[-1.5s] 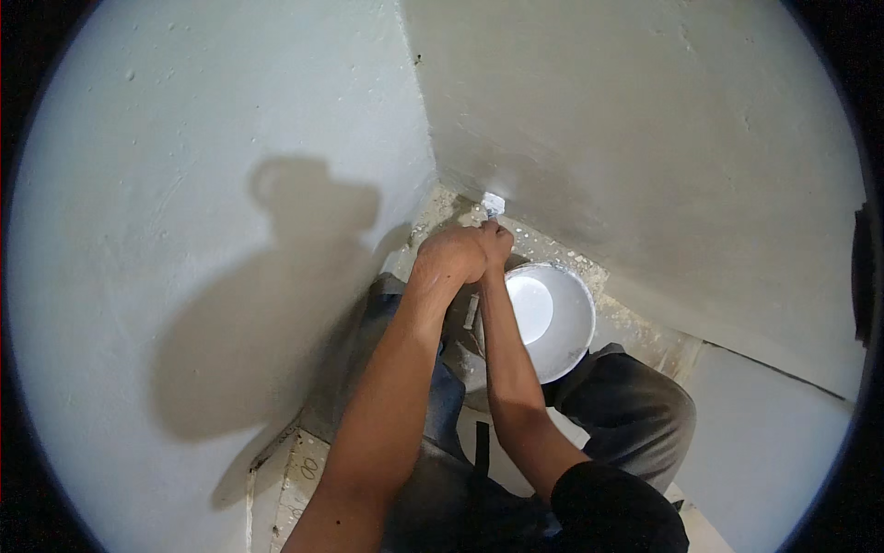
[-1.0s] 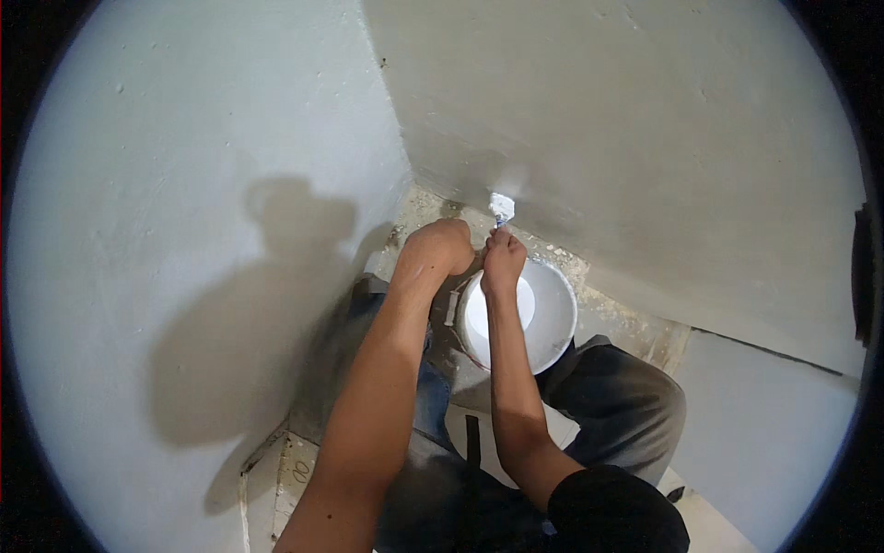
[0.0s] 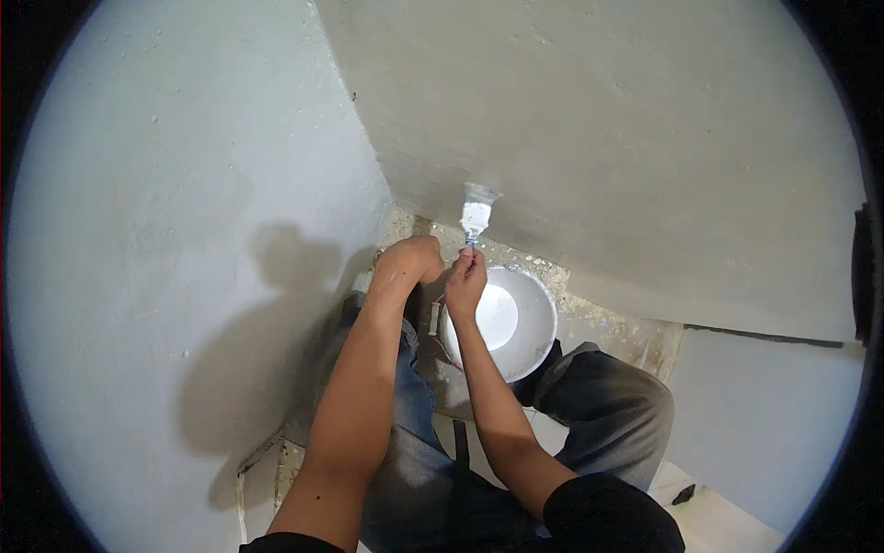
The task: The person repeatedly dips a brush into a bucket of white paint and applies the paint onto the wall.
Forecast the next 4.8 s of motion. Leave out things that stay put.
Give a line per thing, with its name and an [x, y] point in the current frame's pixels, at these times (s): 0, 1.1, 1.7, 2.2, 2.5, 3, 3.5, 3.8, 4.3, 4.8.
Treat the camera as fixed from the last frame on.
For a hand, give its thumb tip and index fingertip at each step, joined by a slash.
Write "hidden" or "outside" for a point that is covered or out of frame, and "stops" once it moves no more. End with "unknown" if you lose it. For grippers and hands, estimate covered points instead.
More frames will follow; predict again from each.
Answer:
paint-covered brush with blue handle: [474, 225] [509, 235] [541, 226] [587, 208] [538, 225] [532, 173] [461, 214] [462, 165] [445, 189] [423, 151]
left hand: [421, 270]/[422, 264] [471, 295]/[463, 290] [497, 317]/[490, 314] [497, 301]/[485, 295] [495, 299]/[485, 293] [483, 229]/[478, 239] [438, 249]/[427, 250] [415, 256]/[408, 253] [406, 258]/[395, 256] [394, 225]/[389, 235]
right hand: [467, 252]/[460, 256] [506, 249]/[494, 262] [532, 253]/[519, 261] [582, 247]/[556, 257] [529, 251]/[516, 258] [537, 213]/[513, 224] [462, 229]/[450, 242] [465, 195]/[443, 209] [432, 214]/[425, 222] [431, 184]/[413, 197]

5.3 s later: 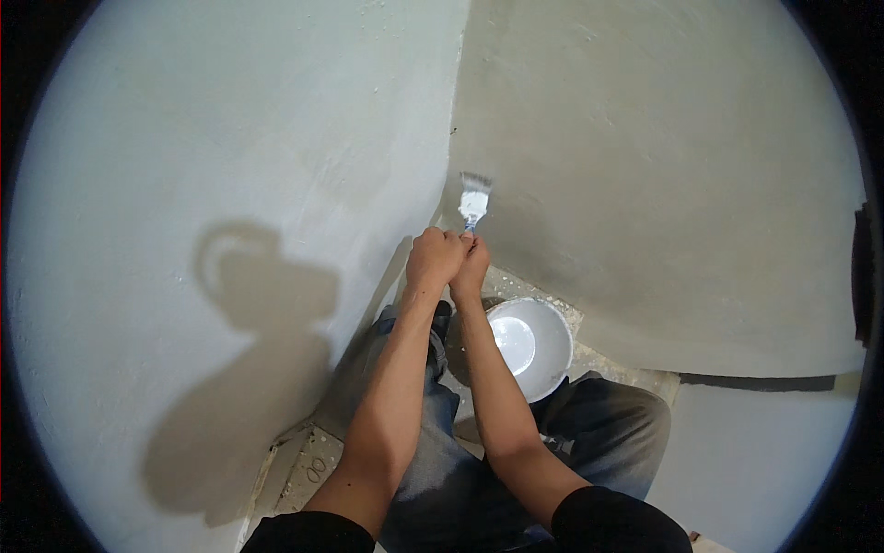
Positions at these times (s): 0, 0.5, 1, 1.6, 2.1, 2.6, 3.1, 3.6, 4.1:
paint-covered brush with blue handle: [472, 212] [482, 173] [457, 204] [456, 189] [461, 179] [525, 269] [511, 337] [511, 337] [524, 330]
left hand: [456, 232]/[447, 244] [440, 215]/[448, 232] [452, 228]/[440, 236] [444, 222]/[437, 235] [449, 229]/[438, 238] [492, 277]/[478, 279] [519, 310]/[512, 306] [511, 307]/[497, 306] [514, 290]/[498, 289]
right hand: [470, 234]/[461, 242] [483, 199]/[467, 207] [455, 227]/[451, 234] [455, 228]/[462, 221] [459, 221]/[466, 220] [538, 291]/[533, 299] [513, 344]/[507, 353] [513, 352]/[505, 354] [530, 347]/[522, 350]

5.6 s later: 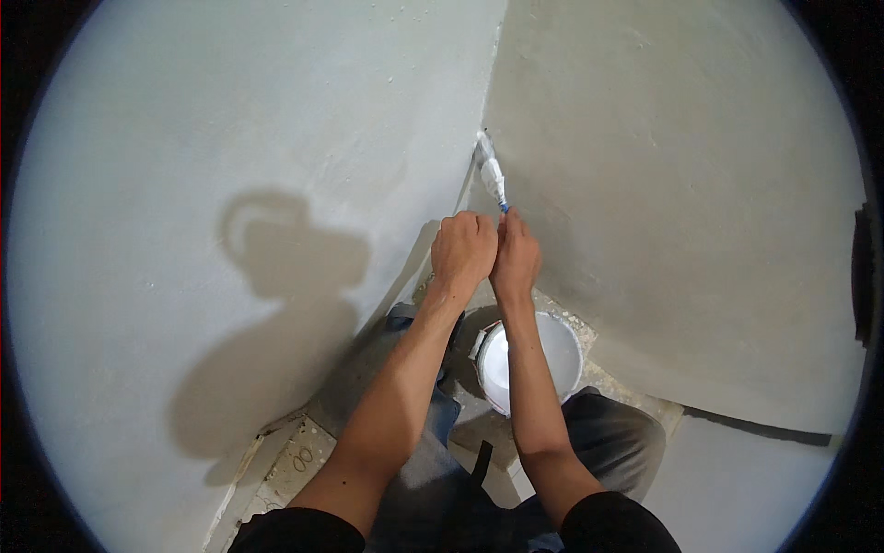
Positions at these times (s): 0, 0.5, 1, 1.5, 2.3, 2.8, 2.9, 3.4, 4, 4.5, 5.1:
paint-covered brush with blue handle: [496, 184] [507, 163] [496, 176] [483, 187] [485, 196] [486, 194] [501, 170] [509, 209] [517, 183] [561, 95] [512, 176]
left hand: [481, 218]/[477, 232] [476, 219]/[469, 229] [470, 223]/[468, 235] [477, 224]/[474, 235] [472, 265]/[460, 270] [470, 270]/[459, 271] [471, 269]/[459, 270] [467, 262]/[460, 265] [489, 219]/[511, 235] [526, 157]/[561, 179] [489, 213]/[514, 228]
right hand: [505, 221]/[508, 219] [517, 203]/[521, 208] [510, 202]/[506, 218] [489, 225]/[492, 223] [494, 231]/[495, 231] [498, 223]/[500, 227] [514, 210]/[513, 211] [508, 221]/[491, 228] [513, 211]/[494, 212] [557, 145]/[523, 149] [510, 197]/[488, 208]

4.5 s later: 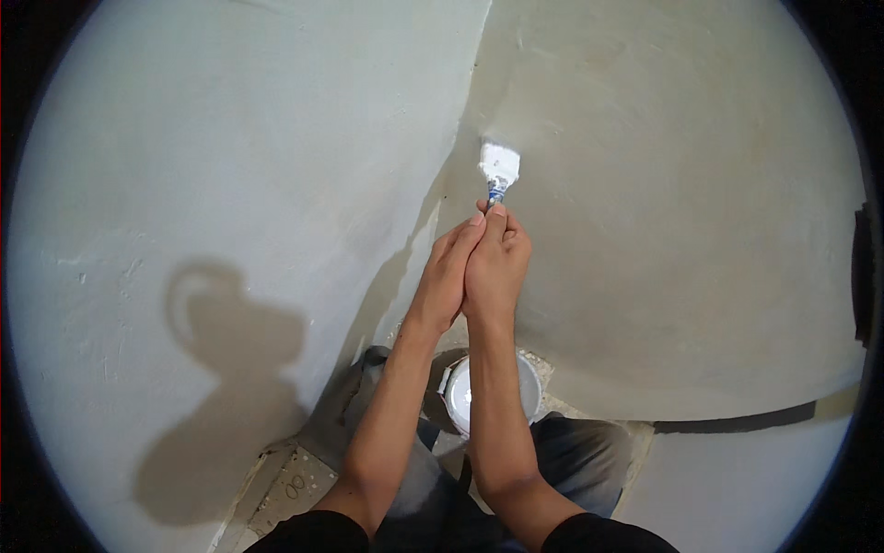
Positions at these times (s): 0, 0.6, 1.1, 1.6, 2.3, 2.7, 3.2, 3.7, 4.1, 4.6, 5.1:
paint-covered brush with blue handle: [499, 177] [467, 235] [524, 332] [493, 388] [486, 377] [491, 377] [584, 337] [692, 317] [687, 328] [671, 339] [746, 313]
left hand: [474, 223]/[500, 236] [450, 264]/[469, 275] [497, 365]/[485, 375] [493, 397]/[487, 392] [483, 371]/[475, 370] [480, 376]/[470, 375] [574, 394]/[534, 398] [672, 362]/[667, 368] [676, 361]/[675, 371] [658, 367]/[655, 380] [730, 360]/[719, 365]
right hand: [496, 213]/[473, 217] [465, 252]/[449, 261] [521, 350]/[509, 354] [493, 395]/[485, 403] [483, 395]/[476, 394] [492, 396]/[483, 396] [581, 370]/[571, 366] [661, 360]/[690, 336] [679, 356]/[668, 357] [661, 365]/[649, 363] [732, 354]/[719, 356]

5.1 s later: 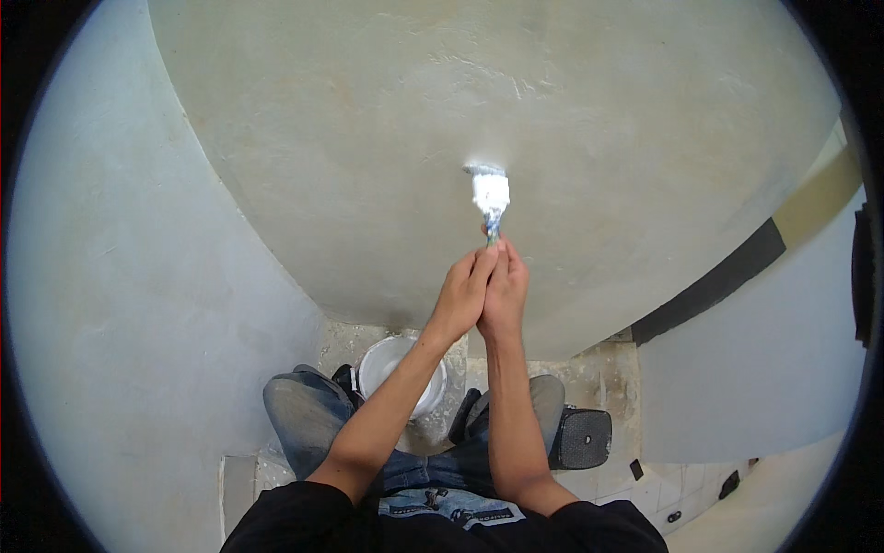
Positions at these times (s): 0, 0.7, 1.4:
paint-covered brush with blue handle: [492, 203] [517, 223] [530, 242]
left hand: [490, 254]/[503, 263] [515, 268]/[523, 280] [530, 279]/[534, 293]
right hand: [501, 247]/[482, 257] [523, 265]/[505, 260] [531, 279]/[516, 274]

